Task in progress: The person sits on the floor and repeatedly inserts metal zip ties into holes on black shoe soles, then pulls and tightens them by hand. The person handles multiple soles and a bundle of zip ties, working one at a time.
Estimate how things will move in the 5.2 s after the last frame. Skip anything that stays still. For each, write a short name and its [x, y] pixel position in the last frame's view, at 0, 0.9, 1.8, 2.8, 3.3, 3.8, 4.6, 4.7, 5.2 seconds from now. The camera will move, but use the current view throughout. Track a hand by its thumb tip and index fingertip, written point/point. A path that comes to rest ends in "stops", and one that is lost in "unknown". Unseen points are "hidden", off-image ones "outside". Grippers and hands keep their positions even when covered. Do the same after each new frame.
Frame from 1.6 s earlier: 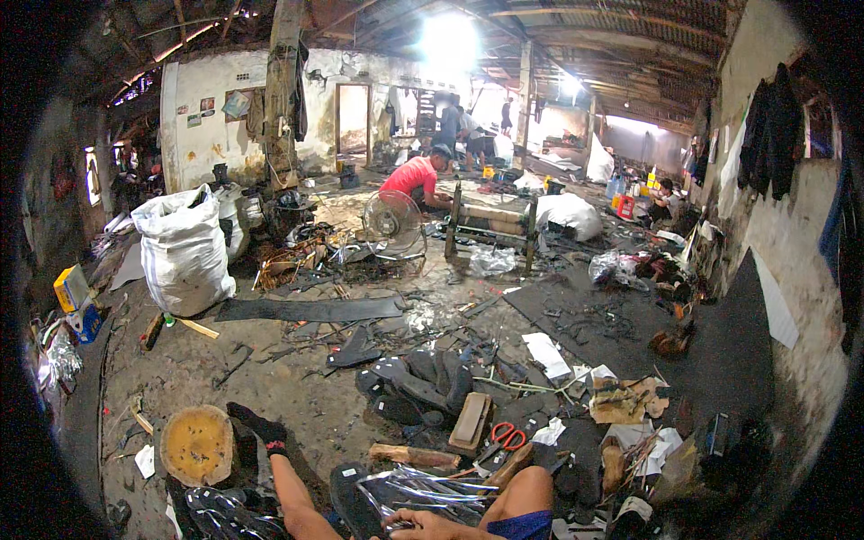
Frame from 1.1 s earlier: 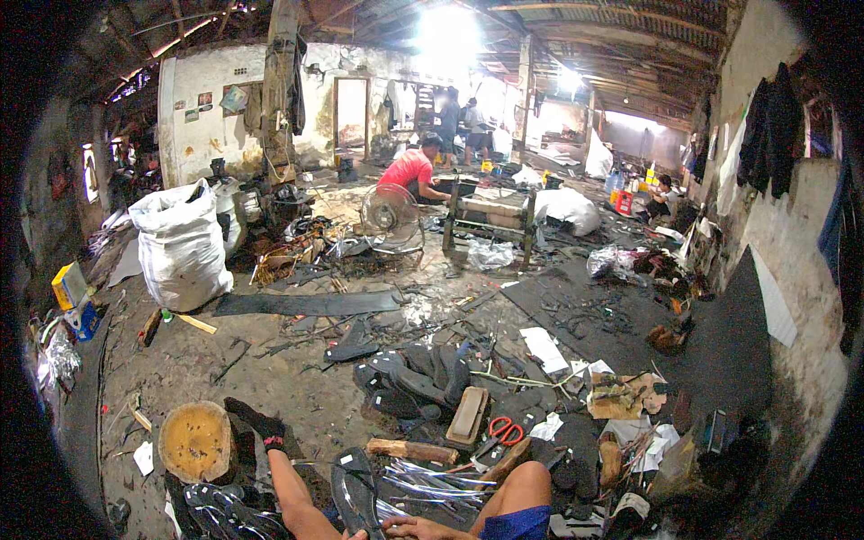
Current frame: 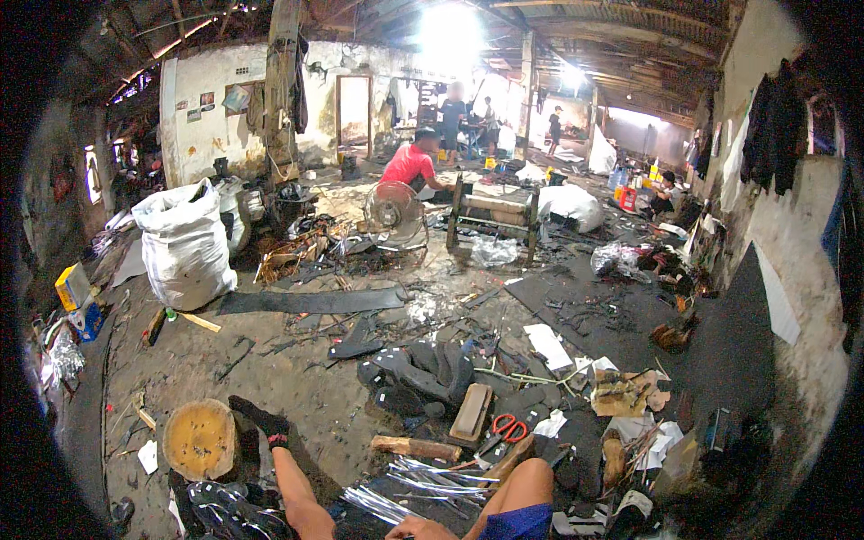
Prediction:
black flip-flop with silver strap: hidden [371, 537] [407, 517] [365, 516] [395, 492] [359, 516] hidden hidden hidden
black sole with white sticker: [410, 373] [410, 373] [410, 373] [410, 373] [410, 373] [410, 373] [400, 368] [400, 366] [336, 487]
left hand: [374, 537]/[361, 526] outside [392, 535]/[397, 528] [367, 529]/[356, 510] outside/[383, 508] [361, 531]/[343, 505] outside/[204, 535] [261, 532]/[230, 516] [313, 491]/[313, 484]
right hand: outside/[391, 538] outside [416, 485]/[414, 473] [392, 536]/[383, 527] [415, 486]/[411, 477] [388, 530]/[375, 527] [422, 406]/[438, 388] [424, 404]/[435, 390] [366, 512]/[355, 515]

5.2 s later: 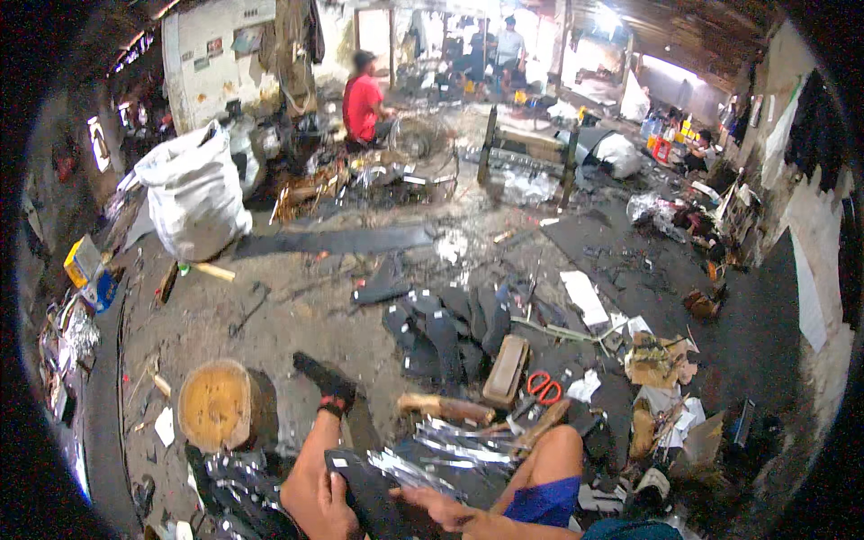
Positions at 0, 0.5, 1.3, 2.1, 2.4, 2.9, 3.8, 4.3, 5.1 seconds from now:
black sole with white sticker: [370, 497] outside outside outside outside outside outside [391, 539] [378, 533]
silver zip-tie-like strap: hidden hidden [416, 470] [392, 491] [408, 499] [399, 496] [398, 507] [395, 512] hidden
left hand: [338, 476]/[337, 463] [325, 534]/[304, 525] [346, 522]/[312, 510] [349, 480]/[325, 461] [368, 477]/[354, 456] [386, 492]/[371, 478] [357, 522]/[331, 501] [375, 517]/[359, 506] [376, 527]/[363, 512]
right hand: [394, 492]/[381, 492] [436, 471]/[436, 468] [431, 468]/[437, 462] [426, 492]/[420, 488] [423, 507]/[415, 501] [404, 506]/[398, 491] [393, 517]/[394, 507] [390, 518]/[393, 504] [386, 511]/[386, 505]

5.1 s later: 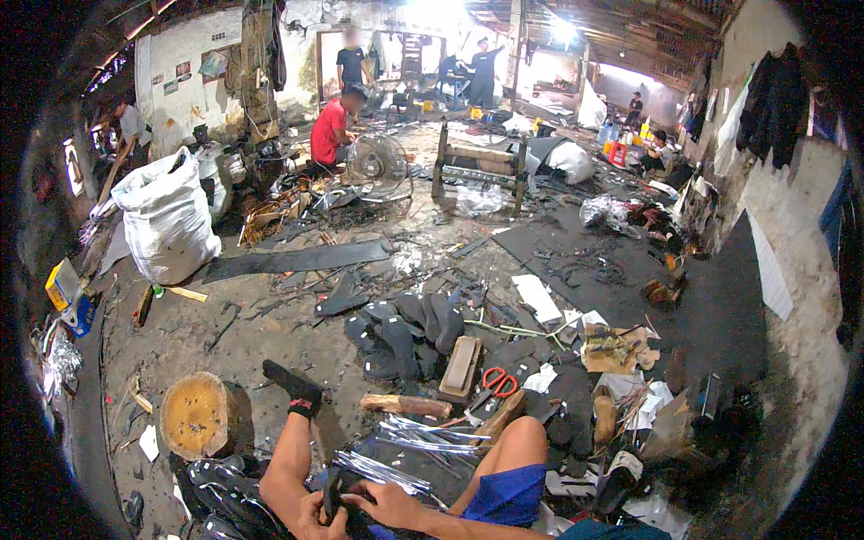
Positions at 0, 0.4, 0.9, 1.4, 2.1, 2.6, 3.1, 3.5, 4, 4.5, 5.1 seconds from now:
black sole with white sticker: [333, 497] [343, 498] [349, 499] [354, 487] [314, 461] [308, 452] [331, 460] [338, 459] [347, 519] [352, 523] [373, 524]
silver zip-tie-like strap: hidden hidden [376, 496] [386, 479] [345, 446] [344, 429] [369, 444] [383, 442] [412, 532] outside outside
left hand: [342, 508]/[328, 493] [355, 506]/[337, 488] [361, 511]/[350, 488] [368, 506]/[350, 487] [338, 488]/[329, 475] [350, 485]/[336, 471] [360, 495]/[351, 486] [361, 493]/[349, 480] [337, 523]/[327, 516] [371, 534]/[359, 520] [375, 530]/[351, 504]
right hand: [351, 494]/[352, 491] [362, 500]/[361, 491] [370, 498]/[370, 493] [380, 481]/[382, 475] [387, 496]/[386, 492] [372, 476]/[376, 469] [374, 487]/[377, 482] [377, 488]/[374, 477] [396, 490]/[390, 484] [389, 528]/[386, 522] [383, 524]/[384, 517]

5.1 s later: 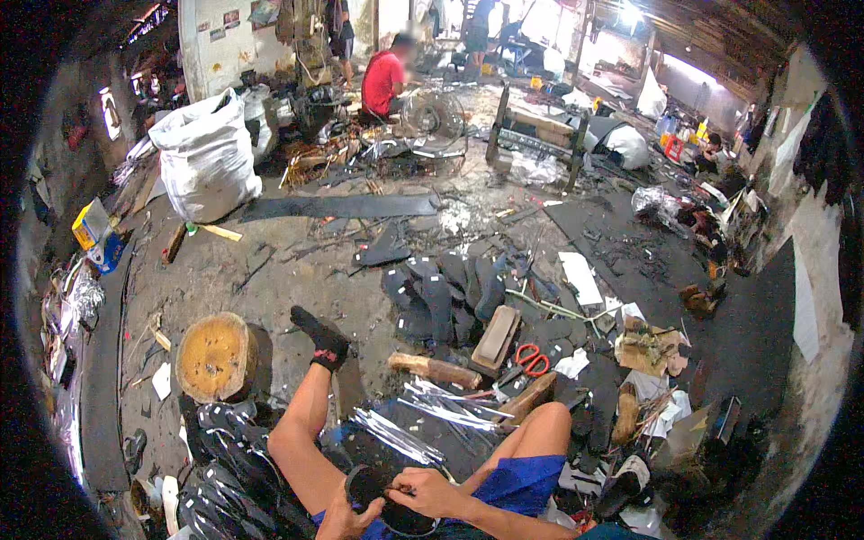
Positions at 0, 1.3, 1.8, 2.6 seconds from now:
black sole with white sticker: [385, 499] [404, 462] [375, 439] [371, 441]
silver zip-tie-like strap: [410, 532] [398, 431] [358, 397] [371, 416]
left hand: [382, 501]/[362, 470] [420, 491]/[405, 465] [384, 451]/[371, 432] [379, 455]/[363, 437]
right hand: [392, 495]/[393, 487] [384, 419]/[393, 398] [407, 457]/[394, 452] [401, 433]/[402, 430]

